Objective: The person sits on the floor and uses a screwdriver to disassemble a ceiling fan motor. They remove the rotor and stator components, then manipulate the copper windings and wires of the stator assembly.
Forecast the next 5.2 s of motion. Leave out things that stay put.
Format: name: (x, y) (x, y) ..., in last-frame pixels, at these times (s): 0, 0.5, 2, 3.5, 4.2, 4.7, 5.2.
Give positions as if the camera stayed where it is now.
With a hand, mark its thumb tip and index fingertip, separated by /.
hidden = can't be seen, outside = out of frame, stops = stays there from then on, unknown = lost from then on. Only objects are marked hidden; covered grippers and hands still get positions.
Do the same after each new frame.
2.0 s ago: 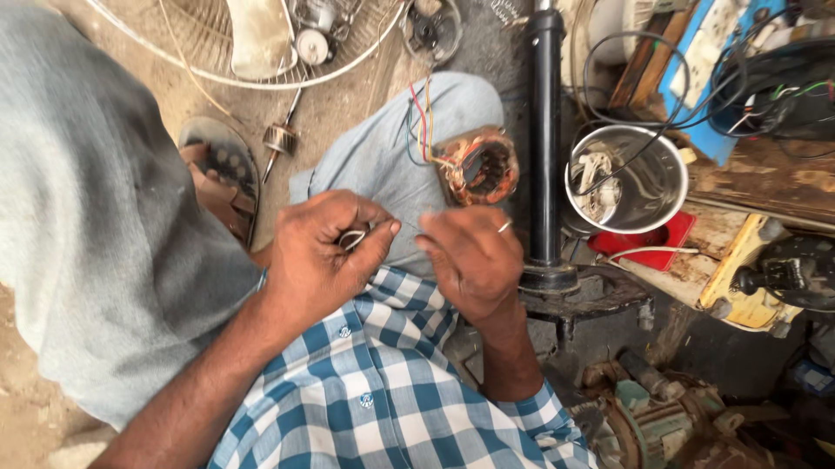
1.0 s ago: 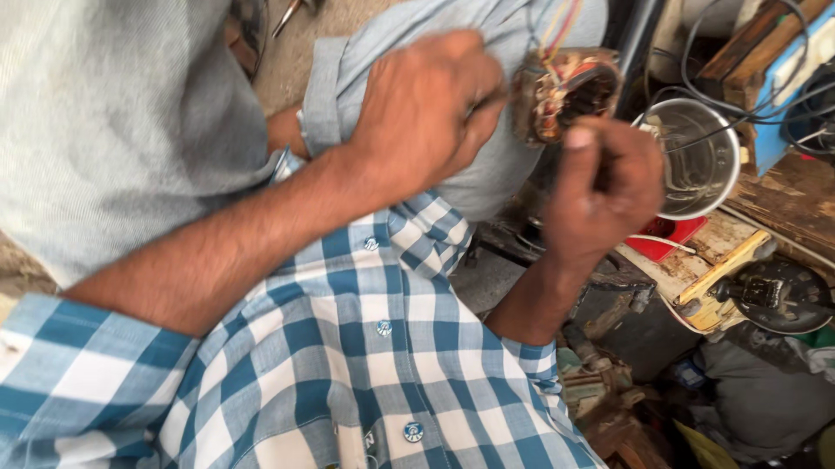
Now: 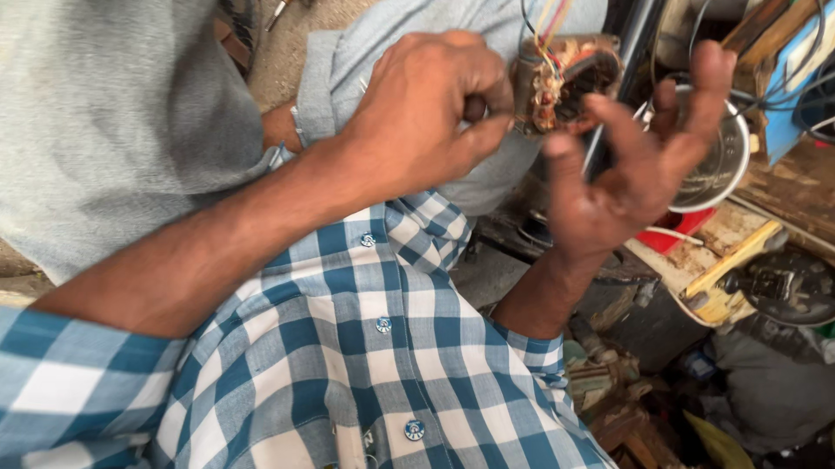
left hand: (496, 120)/(489, 113) (510, 154)/(507, 137) (484, 82)/(481, 78) (503, 81)/(493, 74) (500, 121)/(497, 105) (496, 138)/(505, 126) (493, 95)/(488, 85)
right hand: (559, 125)/(579, 110) (514, 139)/(528, 139) (582, 102)/(587, 102) (581, 96)/(583, 97) (541, 134)/(547, 135) (537, 132)/(541, 134) (574, 107)/(574, 110)

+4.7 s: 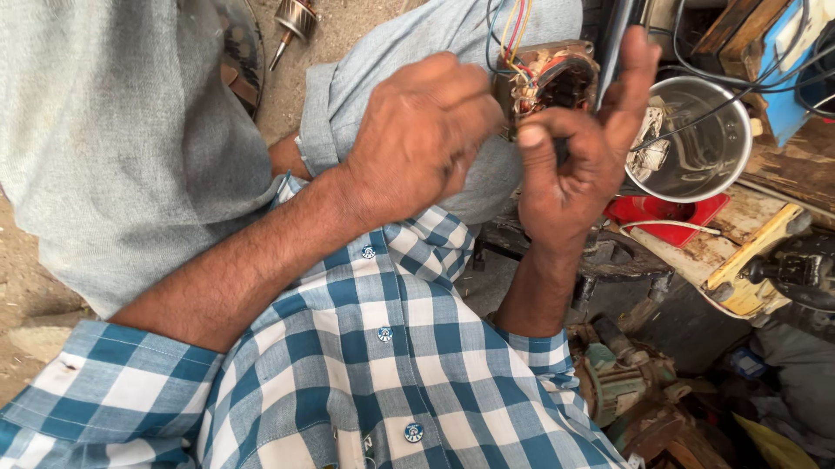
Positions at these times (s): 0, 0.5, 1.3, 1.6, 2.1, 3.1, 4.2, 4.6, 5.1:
left hand: (481, 133)/(488, 121) (477, 90)/(471, 81) (488, 86)/(472, 76) (484, 82)/(467, 74) (487, 82)/(472, 73) (484, 87)/(474, 75) (494, 88)/(484, 74) (493, 85)/(486, 67) (491, 82)/(480, 64)
right hand: (524, 125)/(530, 127) (562, 97)/(564, 100) (548, 93)/(545, 92) (544, 90)/(542, 87) (545, 89)/(542, 89) (538, 87)/(534, 84) stops

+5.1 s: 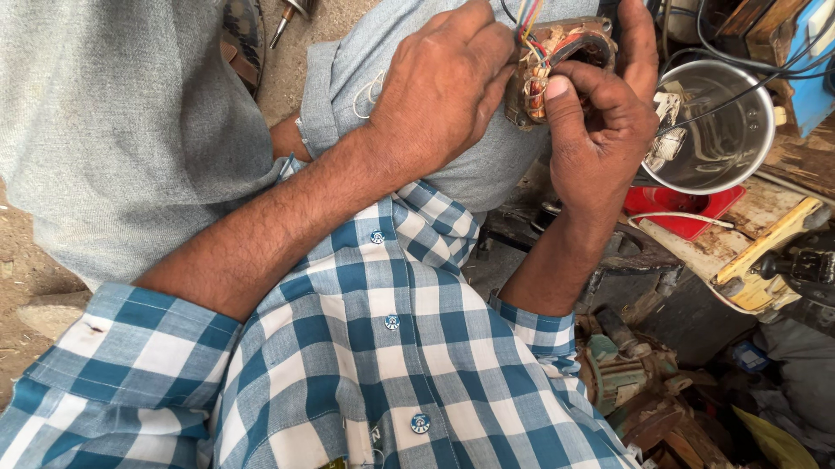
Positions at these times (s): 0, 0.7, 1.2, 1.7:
left hand: (511, 72)/(501, 52) (519, 77)/(506, 61) (520, 75)/(513, 61) (490, 77)/(486, 67)
right hand: (556, 84)/(557, 74) (558, 84)/(556, 76) (558, 87)/(558, 76) (581, 88)/(589, 73)

